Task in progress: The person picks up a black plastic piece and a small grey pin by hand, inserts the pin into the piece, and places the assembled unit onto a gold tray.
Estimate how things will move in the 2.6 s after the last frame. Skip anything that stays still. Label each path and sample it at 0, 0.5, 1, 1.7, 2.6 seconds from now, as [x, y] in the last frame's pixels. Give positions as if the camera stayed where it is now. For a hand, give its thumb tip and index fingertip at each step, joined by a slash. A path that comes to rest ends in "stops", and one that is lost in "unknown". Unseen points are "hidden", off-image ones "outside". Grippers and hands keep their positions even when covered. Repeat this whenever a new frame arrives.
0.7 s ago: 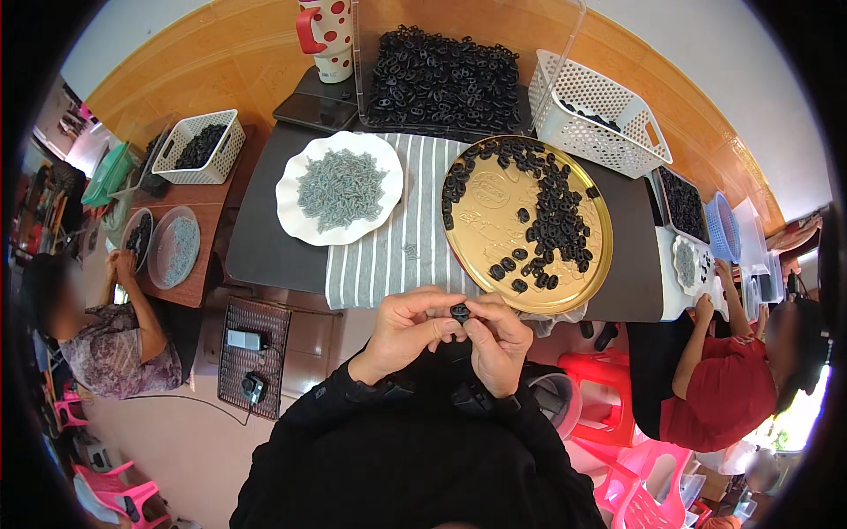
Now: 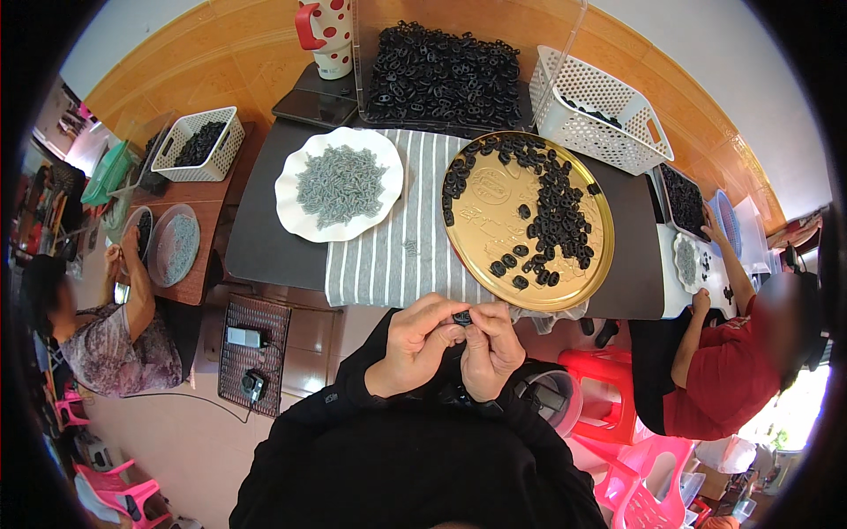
black oval plastic piece: [462, 317] [466, 315] [486, 308] [527, 212] hidden
left hand: [456, 325]/[469, 304] [461, 323]/[471, 303] [459, 329]/[472, 295] [439, 312]/[446, 292] [402, 275]/[404, 262]
right hand: [468, 322]/[470, 314] [471, 324]/[474, 312] [500, 301]/[499, 288] [532, 218]/[534, 204] [523, 286]/[521, 280]

